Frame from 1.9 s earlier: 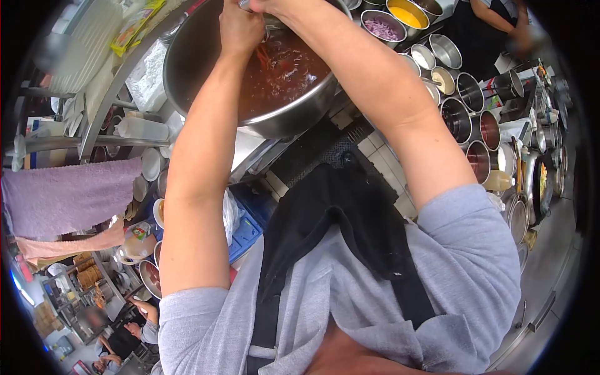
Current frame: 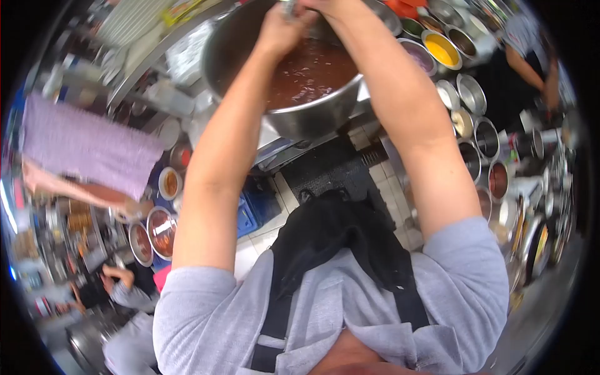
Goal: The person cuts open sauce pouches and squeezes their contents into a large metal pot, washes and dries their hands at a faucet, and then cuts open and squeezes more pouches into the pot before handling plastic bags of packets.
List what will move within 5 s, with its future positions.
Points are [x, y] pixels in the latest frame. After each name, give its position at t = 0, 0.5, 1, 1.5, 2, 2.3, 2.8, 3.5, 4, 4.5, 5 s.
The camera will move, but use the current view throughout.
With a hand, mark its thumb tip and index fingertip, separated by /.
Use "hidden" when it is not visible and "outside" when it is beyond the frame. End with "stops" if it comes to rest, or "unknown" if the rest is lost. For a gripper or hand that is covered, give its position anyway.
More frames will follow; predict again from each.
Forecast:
green and silver sauce pouch: [292, 11] [312, 10] [309, 21] [151, 126] [208, 197] [213, 187] [214, 189] [214, 189] hidden hidden hidden
green and silver sauce pouch: hidden hidden hidden hidden [126, 208] [128, 203] [139, 195] [135, 202] [113, 219] [197, 279] [393, 96]
left hand: [314, 16]/[310, 15] [313, 28]/[296, 22] [273, 56]/[245, 34] [146, 160]/[137, 154] [151, 200]/[149, 197] [137, 199]/[133, 205] [142, 194]/[142, 197] [130, 195]/[130, 195] [111, 209]/[113, 207] [183, 209]/[178, 185] [360, 36]/[358, 15]
right hand: outside outside outside [109, 184]/[108, 175] [202, 209]/[197, 210] [211, 208]/[207, 207] [202, 211]/[197, 209] [201, 206]/[199, 205] [172, 210]/[173, 201] [299, 202]/[259, 174] [422, 115]/[418, 98]

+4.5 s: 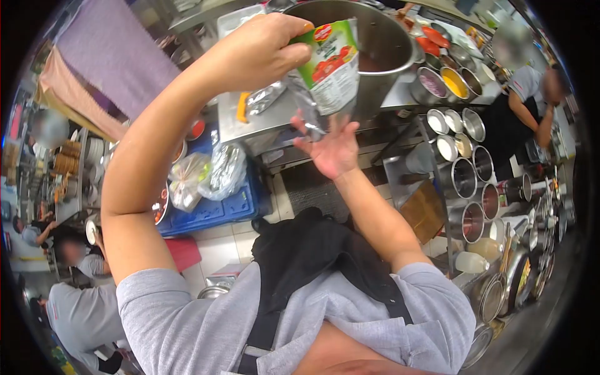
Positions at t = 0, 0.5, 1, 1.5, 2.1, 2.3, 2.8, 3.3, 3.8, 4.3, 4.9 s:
green and silver sauce pouch: [324, 77] [437, 57] [396, 35] [363, 20] [378, 13] [383, 17] outside [357, 7] outside [359, 5] outside
left hand: [308, 49]/[300, 43] [418, 29]/[416, 20] [364, 23]/[361, 19] [334, 25]/[330, 23] [388, 34]/outside [392, 33]/outside [379, 16]/outside [378, 16]/[361, 2] [377, 13]/outside [375, 22]/[363, 9] [366, 11]/[353, 9]
right hand: [360, 122]/[324, 100] [445, 93]/[441, 86] [418, 49]/[433, 43] [381, 18]/[396, 11] [370, 2]/outside [367, 3]/outside outside outside outside outside outside

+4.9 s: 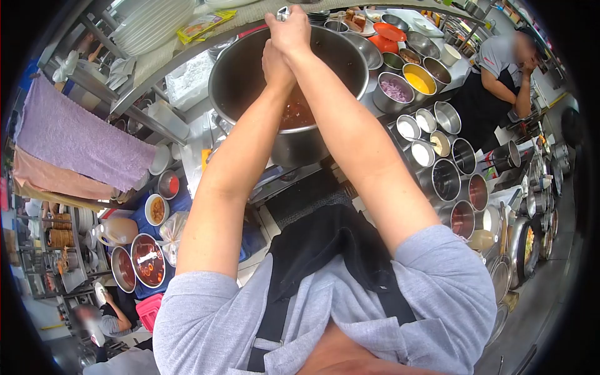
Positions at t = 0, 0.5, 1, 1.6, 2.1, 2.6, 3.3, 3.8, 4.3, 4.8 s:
green and silver sauce pouch: [283, 37] [283, 37] [282, 43] [289, 55] [299, 62] [284, 51] [286, 50] [290, 48] [289, 46] [295, 45]
left hand: [301, 43]/[287, 41] [301, 45]/[290, 34] [302, 47]/[295, 38] [306, 56]/[293, 42] [306, 47]/[295, 37] [290, 44]/[276, 42] [294, 46]/[288, 40] [299, 44]/[289, 39] [301, 59]/[294, 54] [304, 58]/[303, 54]
right hand: [263, 16]/[286, 11] [260, 10]/[269, 23] [253, 23]/[269, 32] [282, 20]/[287, 35] [297, 13]/[305, 30] [289, 11]/[293, 16] [288, 1]/[287, 9] [302, 0]/[297, 8] [290, 6]/[291, 7] [301, 0]/[300, 3]

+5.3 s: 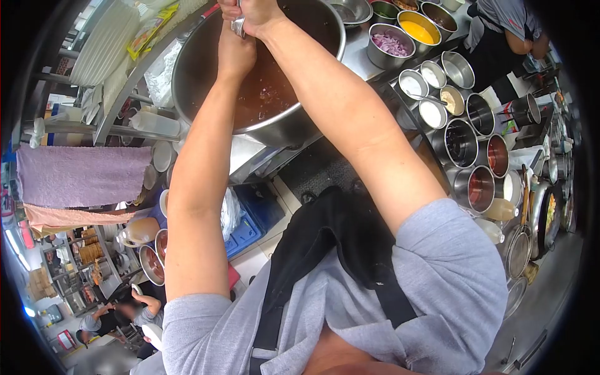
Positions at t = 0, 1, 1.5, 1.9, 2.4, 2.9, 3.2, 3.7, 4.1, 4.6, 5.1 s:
green and silver sauce pouch: [239, 26] [237, 29] [231, 18] [168, 39] [176, 209] [210, 203] [208, 202] hidden hidden hidden hidden
metal swivel faucet spout: hidden hidden hidden hidden hidden hidden hidden hidden hidden [507, 368] [514, 353]
left hand: [253, 28]/[245, 19] [251, 35]/[251, 33] [248, 41]/[222, 28] [185, 55]/[161, 53] [186, 212]/[180, 210] [214, 217]/[214, 216] [213, 217]/[213, 216] [262, 193]/[259, 188] [419, 211]/[422, 204] [486, 337]/[483, 337] [512, 347]/[517, 341]
right hand: outside [204, 3]/outside outside [173, 42]/[164, 1] [408, 41]/[419, 17] [428, 109]/[435, 89] [443, 147]/[449, 132] [474, 233]/[483, 224] [468, 323]/[476, 319] outside [435, 362]/[440, 359]

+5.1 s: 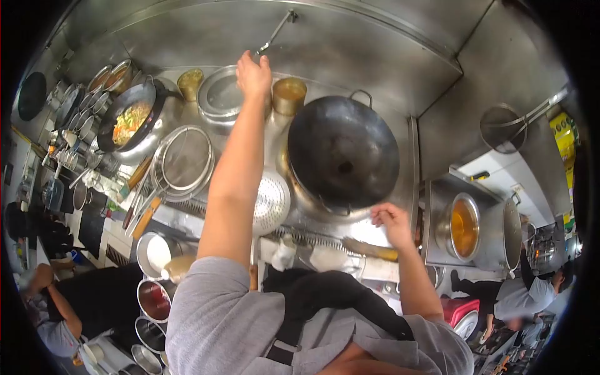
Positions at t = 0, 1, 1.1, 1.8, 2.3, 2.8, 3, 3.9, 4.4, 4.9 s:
metal swivel faucet spout: [270, 41] [299, 37] [299, 37] [299, 37] [300, 39] [274, 35] [274, 41] [274, 41] hidden hidden
white hand towel: hidden hidden hidden hidden hidden hidden hidden [310, 307] [301, 294] [313, 334]
left hand: [266, 57]/[252, 53] [272, 53]/[278, 55] [279, 62]/[281, 62] [285, 58]/[294, 66] [273, 79]/[280, 79] [261, 144]/[264, 140] [256, 155]/[256, 147] [286, 271]/[282, 269] [299, 313]/[294, 308] [297, 324]/[300, 316]
right hand: [380, 211]/[372, 210] [281, 61]/[276, 65] [284, 60]/[282, 65] [286, 56]/[279, 62] [290, 66]/[291, 66] [276, 47]/[273, 45] [294, 63]/[289, 50] [308, 262]/[301, 259] [315, 283]/[300, 292] [299, 284]/[292, 291]

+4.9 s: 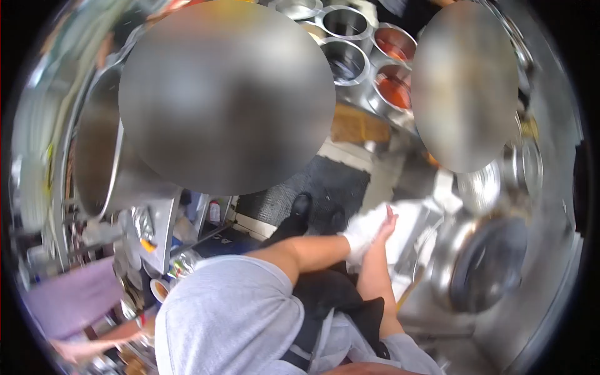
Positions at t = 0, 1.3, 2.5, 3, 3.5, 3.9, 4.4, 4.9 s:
green and silver sauce pouch: [142, 225] [128, 234] [115, 290] [109, 320] [105, 311] [106, 302] [98, 296] [100, 286]
orange-handled knife: [146, 245] [146, 245] [146, 245] [146, 245] [146, 245] [146, 245] [133, 233] [154, 218]
left hand: [386, 210]/[387, 214] [138, 216]/[129, 213] [129, 278]/[126, 278] [120, 303]/[121, 304] [114, 304]/[114, 303] [106, 289]/[108, 289] [99, 277]/[101, 278] [111, 276]/[109, 275]
right hand: [395, 213]/[385, 204] [178, 220]/[170, 216] [123, 266]/[127, 266] [116, 290]/[115, 291] [102, 274]/[105, 276] [101, 274]/[103, 277] [142, 249]/[140, 240] [162, 230]/[153, 218]

